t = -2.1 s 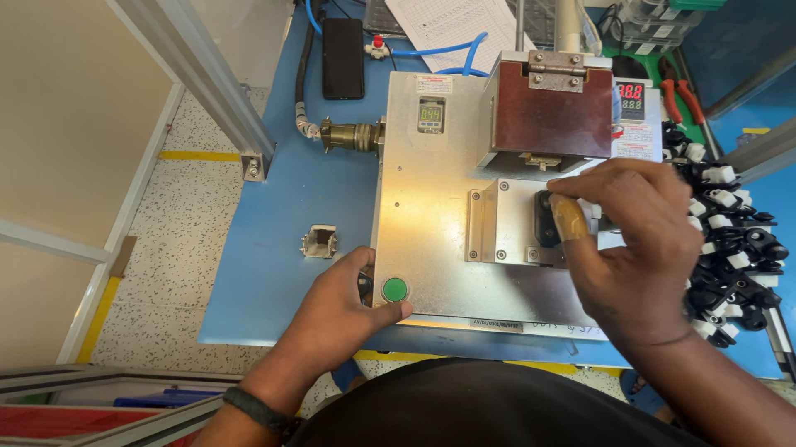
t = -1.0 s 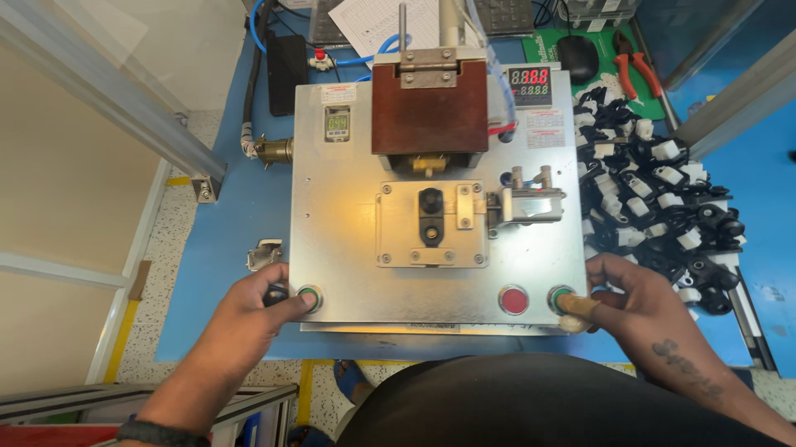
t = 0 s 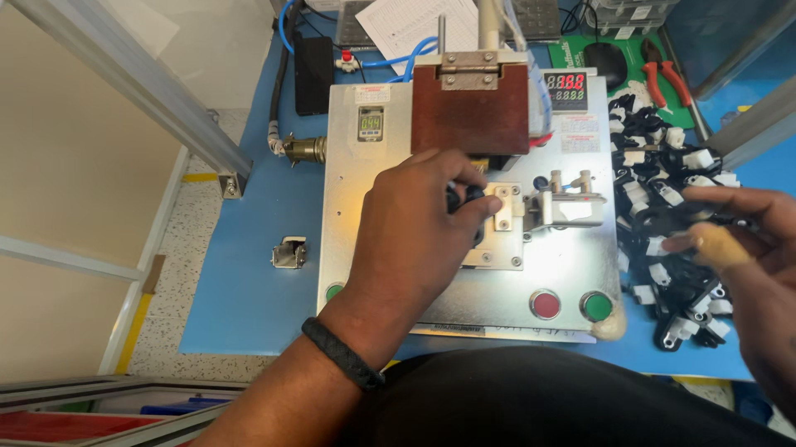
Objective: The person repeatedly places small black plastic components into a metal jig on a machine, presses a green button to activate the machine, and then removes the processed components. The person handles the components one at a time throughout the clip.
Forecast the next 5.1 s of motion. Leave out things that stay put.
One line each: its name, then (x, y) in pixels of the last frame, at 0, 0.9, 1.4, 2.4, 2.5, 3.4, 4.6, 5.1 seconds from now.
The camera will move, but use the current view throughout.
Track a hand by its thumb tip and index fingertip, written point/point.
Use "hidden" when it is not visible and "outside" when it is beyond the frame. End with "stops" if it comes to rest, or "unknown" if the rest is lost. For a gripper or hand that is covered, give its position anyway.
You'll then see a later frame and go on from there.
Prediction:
handful of black plastic components: (453, 199) (260, 264) (298, 286) (303, 285) (304, 285) (303, 282) (281, 280) (292, 279)
black plastic component: (672, 220) (622, 241) (506, 210) (494, 216) (493, 216) (482, 212) (487, 207) (490, 211)
left hand: (497, 201)/(478, 184) (293, 255)/(289, 247) (336, 295)/(328, 276) (343, 288)/(335, 277) (345, 287)/(335, 277) (347, 284)/(335, 276) (306, 273)/(311, 270) (313, 275)/(323, 277)
right hand: (691, 231)/(685, 202) (587, 277)/(599, 240) (482, 205)/(484, 172) (480, 213)/(466, 189) (474, 212)/(463, 187) (606, 309)/(617, 306) (461, 244)/(460, 207) (466, 214)/(464, 201)

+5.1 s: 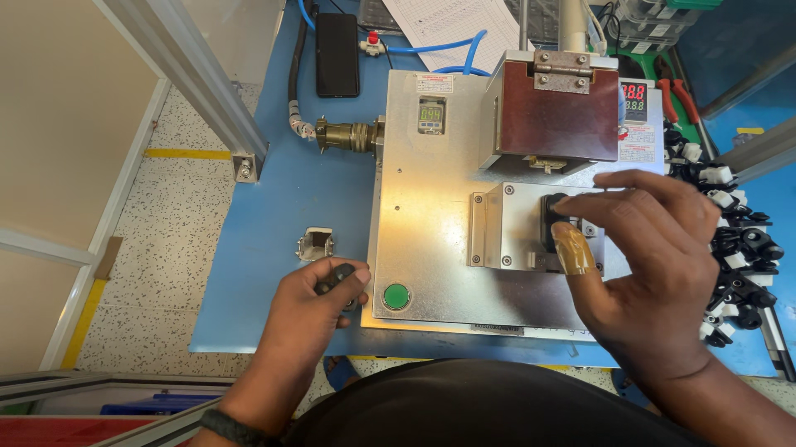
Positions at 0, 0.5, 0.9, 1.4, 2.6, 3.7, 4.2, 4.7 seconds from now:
handful of black plastic components: (338, 282) (342, 292) (337, 297) (348, 289) (509, 223) (334, 300) (341, 284) (355, 285)
black plastic component: (553, 222) (553, 225) (559, 223) (540, 228) (487, 216) hidden hidden hidden
black plastic component: hidden hidden hidden hidden hidden (637, 234) (577, 234) (559, 231)
left hand: (364, 278)/(369, 280) (372, 280)/(373, 278) (365, 283)/(367, 276) (390, 301)/(379, 292) (559, 231)/(526, 203) (362, 272)/(336, 264) (385, 291)/(374, 286) (399, 306)/(371, 290)
right hand: (560, 226)/(564, 214) (559, 223)/(558, 213) (567, 229)/(569, 224) (627, 310)/(660, 282) (595, 345)/(584, 313) (613, 234)/(624, 212) (594, 237)/(597, 211) (558, 228)/(553, 196)

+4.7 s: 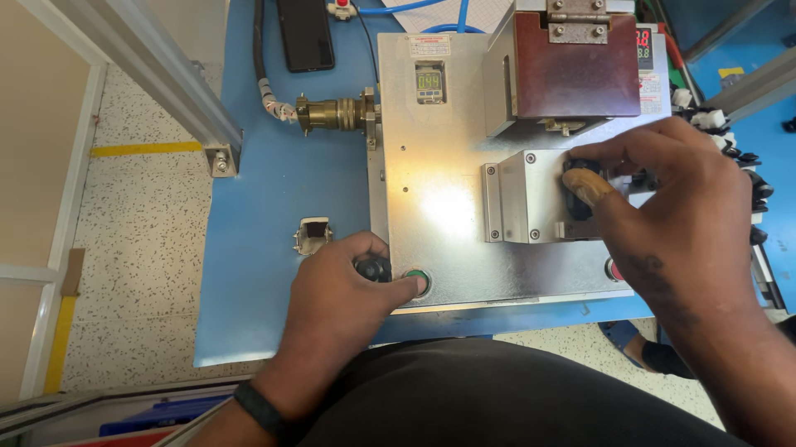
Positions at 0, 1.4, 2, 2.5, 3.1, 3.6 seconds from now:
handful of black plastic components: (372, 267) (367, 269) (368, 268) (363, 269) (364, 270) (350, 272)
black plastic component: (581, 189) (560, 192) stops
left hand: (421, 283)/(388, 271) (419, 278)/(392, 275) (420, 278)/(396, 273) (415, 279)/(392, 275) (413, 276)/(398, 268) (376, 259)/(374, 244)
right hand: (586, 185)/(578, 153) (566, 202)/(577, 162) (595, 209)/(615, 157) (646, 271)/(641, 267) (684, 225)/(705, 192) (595, 200)/(598, 180)

